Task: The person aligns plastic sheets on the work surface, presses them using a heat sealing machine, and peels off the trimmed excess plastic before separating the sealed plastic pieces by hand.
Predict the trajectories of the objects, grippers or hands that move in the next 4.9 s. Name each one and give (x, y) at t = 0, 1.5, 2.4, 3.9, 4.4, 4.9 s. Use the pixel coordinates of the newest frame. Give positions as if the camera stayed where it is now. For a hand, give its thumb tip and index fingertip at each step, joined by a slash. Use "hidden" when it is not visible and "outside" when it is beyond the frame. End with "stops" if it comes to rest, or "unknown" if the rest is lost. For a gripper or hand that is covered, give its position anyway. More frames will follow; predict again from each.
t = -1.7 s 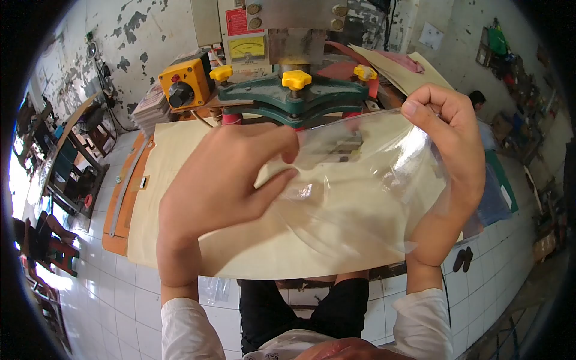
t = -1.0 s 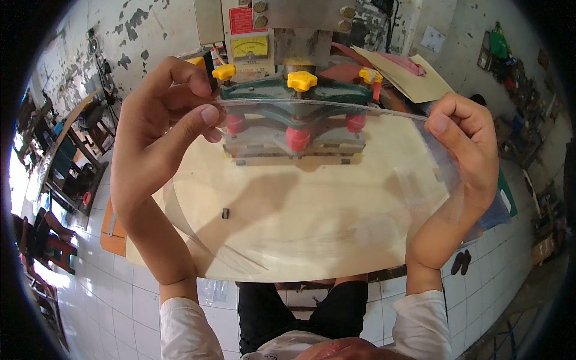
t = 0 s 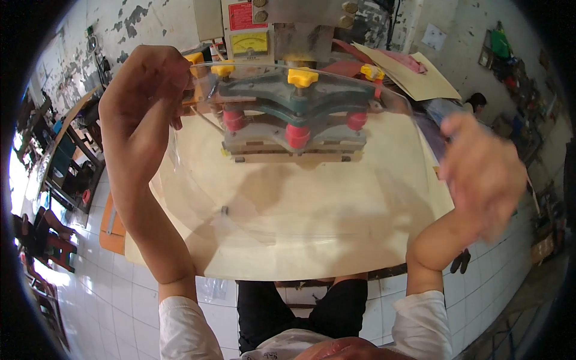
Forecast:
clear plastic sheet cover: (292, 157) (278, 168) (279, 175) (295, 181) (297, 190) (286, 195)
left hand: (172, 81)/(182, 67) (177, 84)/(185, 64) (185, 87)/(189, 72) (242, 109)/(240, 103) (276, 123)/(275, 117) (279, 129)/(276, 123)
right hand: (463, 232)/(463, 203) (464, 228)/(449, 200) (357, 127)/(349, 117) (398, 105)/(398, 107) (370, 119)/(373, 123) (360, 122)/(362, 124)

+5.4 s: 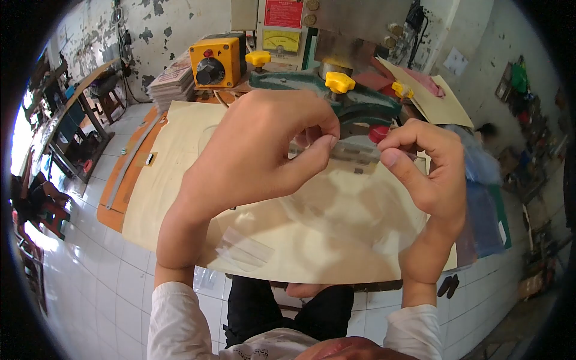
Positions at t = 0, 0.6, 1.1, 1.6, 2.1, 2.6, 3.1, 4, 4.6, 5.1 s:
clear plastic sheet cover: (315, 200) (324, 214) (310, 199) (280, 202) (277, 198) (281, 200) (310, 203) (329, 199) (325, 214) (322, 214)
left hand: (322, 141)/(325, 134) (338, 160)/(343, 153) (303, 135)/(304, 129) (291, 123)/(285, 117) (287, 119)/(286, 113) (293, 123)/(288, 116) (310, 139)/(309, 132) (295, 137)/(293, 129) (324, 160)/(341, 153) (315, 159)/(333, 154)
right hand: (387, 153)/(388, 148) (367, 166)/(372, 159) (418, 174)/(428, 162) unknown

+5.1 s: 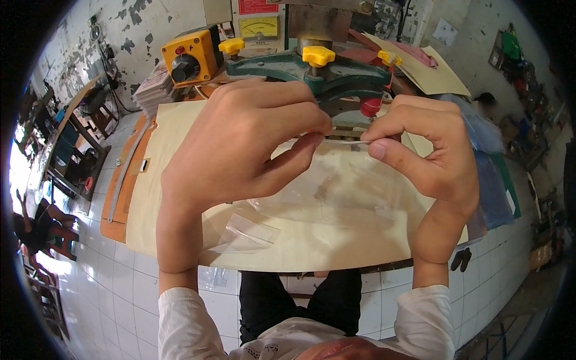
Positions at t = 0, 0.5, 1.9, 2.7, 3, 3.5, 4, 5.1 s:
left hand: (296, 138)/(314, 130) (298, 138)/(313, 134) (304, 140)/(314, 134) (299, 135)/(315, 127) (302, 141)/(321, 132) (307, 143)/(318, 138) (283, 128)/(298, 120) (338, 148)/(336, 131)

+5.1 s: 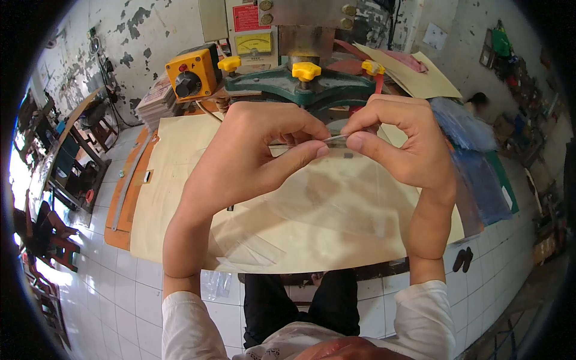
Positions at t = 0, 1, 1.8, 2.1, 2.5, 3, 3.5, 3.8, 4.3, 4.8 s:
clear plastic sheet cover: (308, 198) (313, 193) (304, 191) (304, 192) (303, 193) (303, 193) (308, 185) (306, 188) (299, 199) (310, 183)
left hand: (321, 149)/(319, 135) (317, 142)/(314, 132) (324, 138)/(323, 129) (324, 137)/(317, 131) (324, 141)/(316, 132) (328, 144)/(317, 133) (300, 134)/(293, 128) (283, 133)/(276, 128) (299, 143)/(290, 135) (265, 127)/(260, 120)
right hand: (355, 141)/(354, 132) (374, 133)/(368, 127) (357, 132)/(352, 122) (359, 135)/(355, 122) (354, 135)/(351, 123) (352, 138)/(350, 128) (402, 104)/(400, 105) (400, 109)/(397, 109) (362, 142)/(360, 135) (419, 104)/(415, 105)

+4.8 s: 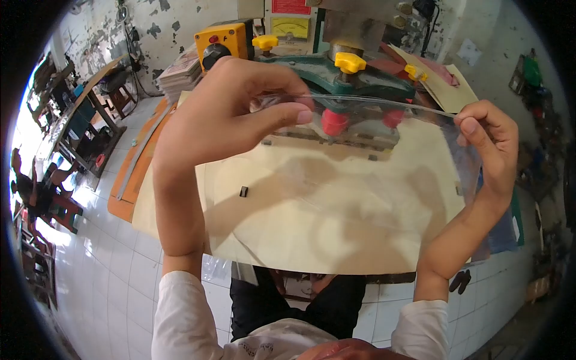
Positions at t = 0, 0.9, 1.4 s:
clear plastic sheet cover: (342, 184) (335, 154) (339, 142)
left hand: (301, 115)/(296, 107) (249, 69)/(259, 61) (249, 52)/(264, 46)
right hand: (465, 121)/(460, 121) (459, 101)/(456, 105) unknown

